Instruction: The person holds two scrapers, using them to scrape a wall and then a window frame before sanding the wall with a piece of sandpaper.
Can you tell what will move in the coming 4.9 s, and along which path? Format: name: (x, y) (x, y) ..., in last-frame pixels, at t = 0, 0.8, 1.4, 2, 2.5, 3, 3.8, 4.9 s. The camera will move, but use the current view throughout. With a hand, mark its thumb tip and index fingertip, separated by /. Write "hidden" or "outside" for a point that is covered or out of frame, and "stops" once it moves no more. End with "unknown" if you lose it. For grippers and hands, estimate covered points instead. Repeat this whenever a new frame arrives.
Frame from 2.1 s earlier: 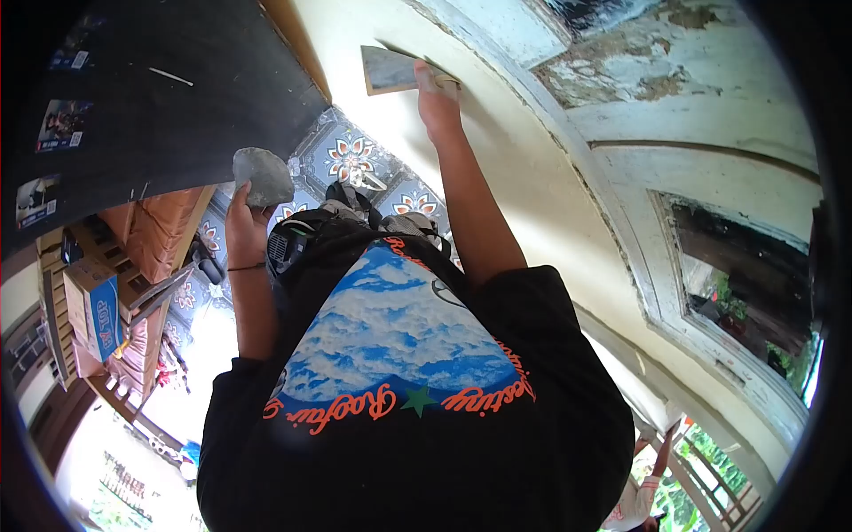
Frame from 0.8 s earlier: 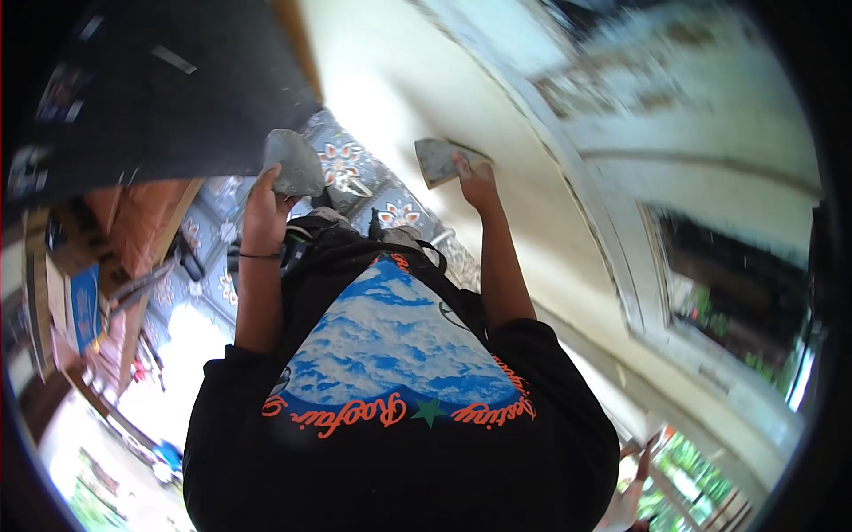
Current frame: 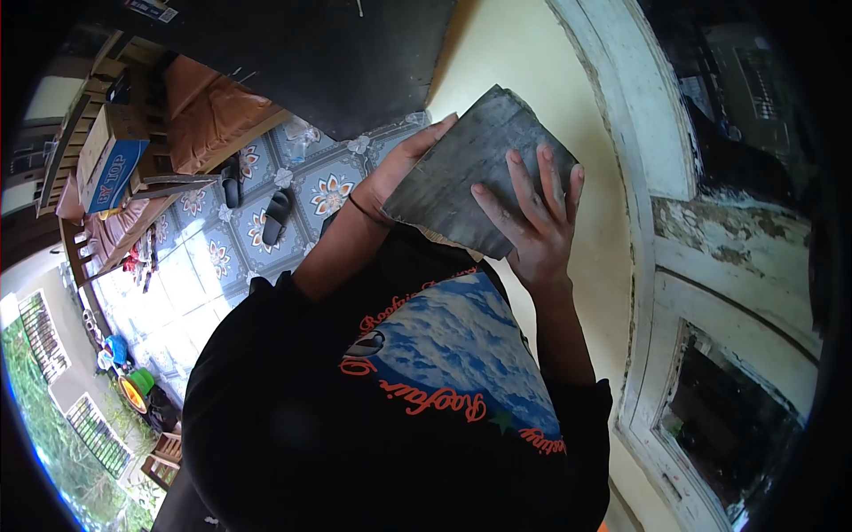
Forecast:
large rectangular gray sandpaper sheet: (479, 173) (508, 225) (522, 215) (563, 306) (528, 244) (425, 117) (372, 66) (365, 64)
small rounded gray sandpaper piece: hidden (545, 169) (570, 209) (575, 324) (548, 373) (534, 222) (534, 182) (490, 86)
left hand: (438, 118)/(488, 129) (488, 208)/(500, 196) (512, 197)/(519, 191) (572, 296)/(570, 290) (529, 232)/(525, 230) (412, 104)/(420, 106) (356, 52)/(370, 59) (342, 51)/(355, 51)
right hand: (499, 212)/(481, 189) (525, 225)/(530, 178) (569, 240)/(552, 215) (568, 342)/(560, 324) (553, 375)/(554, 368) (532, 217)/(532, 212) (543, 182)/(537, 171) (499, 84)/(493, 78)

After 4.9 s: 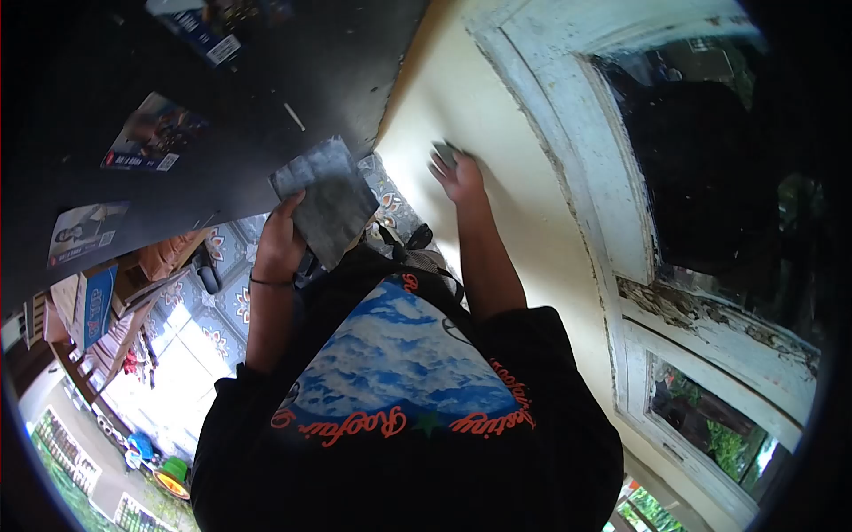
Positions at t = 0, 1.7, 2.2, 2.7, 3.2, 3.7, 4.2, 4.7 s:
large rectangular gray sandpaper sheet: (328, 199) (467, 287) (381, 246) (352, 257) (446, 280) (366, 243) (378, 267) (434, 291)
small rounded gray sandpaper piece: (445, 156) (553, 363) (503, 266) (478, 165) (541, 339) (496, 250) (481, 177) (531, 325)
left hand: (300, 193)/(311, 182) (453, 278)/(456, 271) (361, 244)/(364, 234) (334, 264)/(333, 249) (426, 275)/(431, 268) (344, 246)/(348, 237) (353, 269)/(359, 259) (416, 287)/(420, 278)
right hand: (453, 152)/(446, 144) (559, 359)/(558, 350) (510, 267)/(505, 255) (492, 170)/(479, 156) (547, 336)/(544, 326) (501, 249)/(496, 239) (500, 191)/(491, 177) (535, 326)/(532, 316)

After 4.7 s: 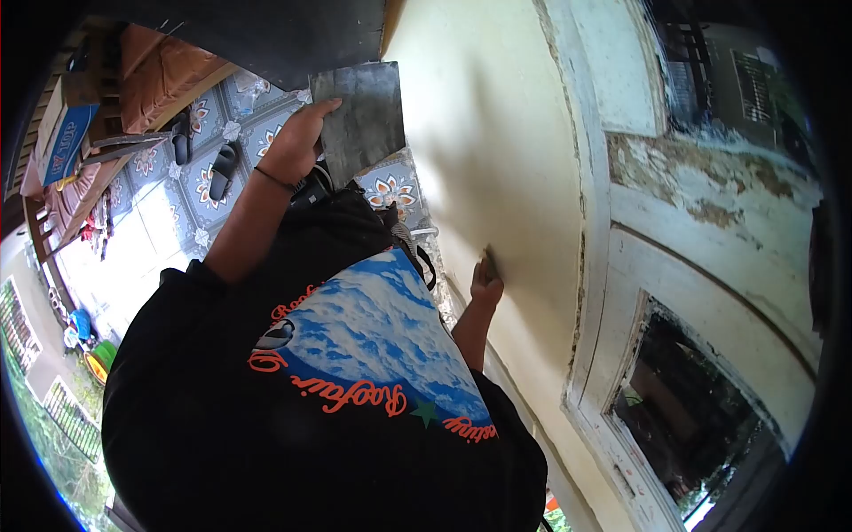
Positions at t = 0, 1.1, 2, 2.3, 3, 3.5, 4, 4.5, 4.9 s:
large rectangular gray sandpaper sheet: (359, 120) (349, 100) (269, 49) (286, 57) (357, 98) (228, 72) (335, 71) (346, 93) (251, 58)
small rounded gray sandpaper piece: (487, 263) (489, 131) outside (473, 22) (510, 258) (446, 29) (513, 161) (504, 242) (439, 28)
left hand: (336, 101)/(348, 102) (322, 85)/(336, 82) (248, 56)/(252, 52) (260, 61)/(269, 55) (330, 81)/(342, 81) (213, 105)/(210, 71) (300, 88)/(311, 59) (321, 92)/(329, 80) (228, 77)/(235, 55)
right hand: (492, 266)/(493, 253) (507, 160)/(503, 144) outside (485, 27)/(479, 34) (504, 262)/(509, 253) (445, 23)/(446, 33) (517, 174)/(519, 166) (500, 245)/(505, 239) (441, 27)/(446, 34)

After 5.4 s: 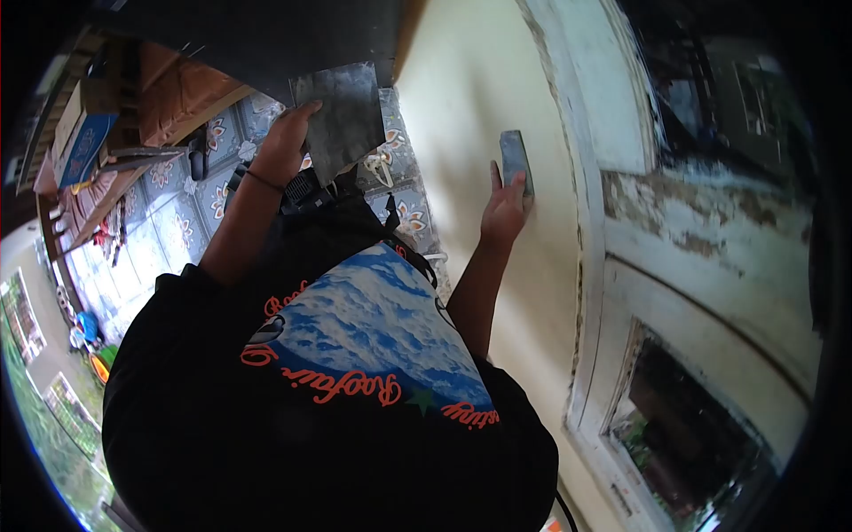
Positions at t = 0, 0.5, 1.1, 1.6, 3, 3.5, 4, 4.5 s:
large rectangular gray sandpaper sheet: (341, 118) (389, 155) (277, 84) (394, 145) (358, 126) (343, 127) (242, 96) (385, 121)
small rounded gray sandpaper piece: (514, 162) (512, 320) (467, 23) (522, 263) (524, 217) (506, 273) outside (501, 248)
left hand: (319, 142)/(325, 105) (369, 140)/(377, 140) (252, 113)/(258, 78) (373, 127)/(383, 127) (330, 136)/(335, 115) (316, 118)/(329, 117) (230, 123)/(226, 94) (363, 113)/(373, 104)
right hand: (523, 176)/(525, 162) (511, 315)/(513, 319) (474, 26)/(475, 36) (532, 279)/(532, 268) (538, 238)/(540, 223) (508, 273)/(512, 270) (458, 3)/(461, 8) (510, 263)/(512, 257)

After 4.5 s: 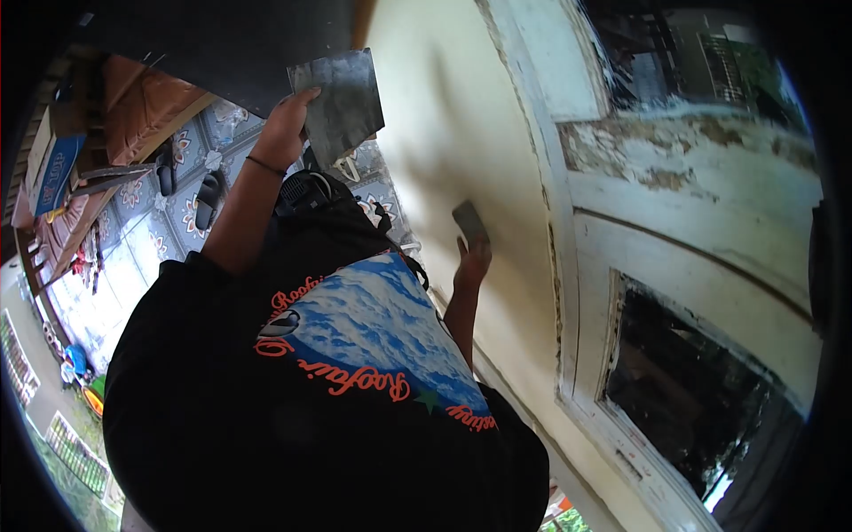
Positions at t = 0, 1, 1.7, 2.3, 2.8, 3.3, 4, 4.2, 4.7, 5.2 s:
large rectangular gray sandpaper sheet: (339, 105) (202, 100) (333, 131) (214, 95) (293, 105) (384, 190) (290, 118) (291, 71) (377, 86) (433, 235)
small rounded gray sandpaper piece: (470, 223) (398, 7) (484, 315) (396, 26) (439, 157) (463, 294) (323, 119) (267, 53) (236, 51) (304, 152)
left hand: (317, 99)/(326, 90) (192, 122)/(186, 99) (315, 129)/(319, 111) (194, 126)/(194, 91) (269, 102)/(279, 95) (369, 171)/(383, 168) (279, 101)/(286, 113) (277, 58)/(273, 65) (230, 52)/(236, 48) (298, 147)/(299, 138)
right hand: (481, 238)/(483, 232) (408, 8)/(403, 11) (490, 316)/(489, 315) (402, 24)/(407, 32) (447, 162)/(450, 162) (469, 294)/(463, 283) (335, 97)/(314, 110) (312, 57)/(297, 74) (374, 92)/(373, 96) (435, 238)/(428, 229)

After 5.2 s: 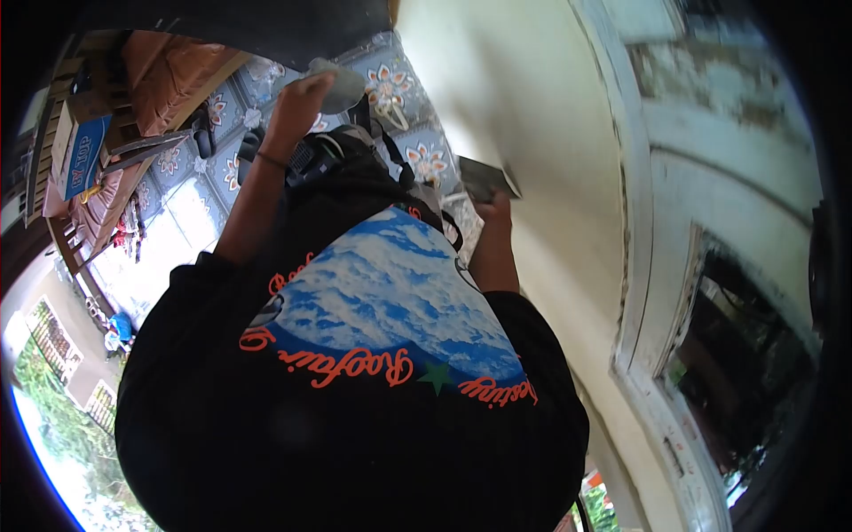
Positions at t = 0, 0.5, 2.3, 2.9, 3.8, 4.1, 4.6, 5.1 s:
large rectangular gray sandpaper sheet: (487, 181) (539, 271) (491, 125) (490, 79) (474, 43) outside (538, 255) (495, 100)
small rounded gray sandpaper piece: (338, 86) (397, 118) (311, 69) (352, 62) (321, 54) (323, 41) (439, 122) (320, 69)
left hand: (330, 80)/(332, 73) (389, 109)/(390, 106) (288, 62)/(303, 63) (329, 50)/(343, 49) (296, 48)/(309, 45) (299, 32)/(317, 31) (427, 104)/(435, 103) (297, 60)/(311, 58)
right hand: (490, 184)/(483, 174) (536, 281)/(532, 271) (502, 133)/(502, 123) (512, 92)/(508, 79) (486, 60)/(484, 48) outside (547, 266)/(552, 257) (510, 116)/(507, 103)

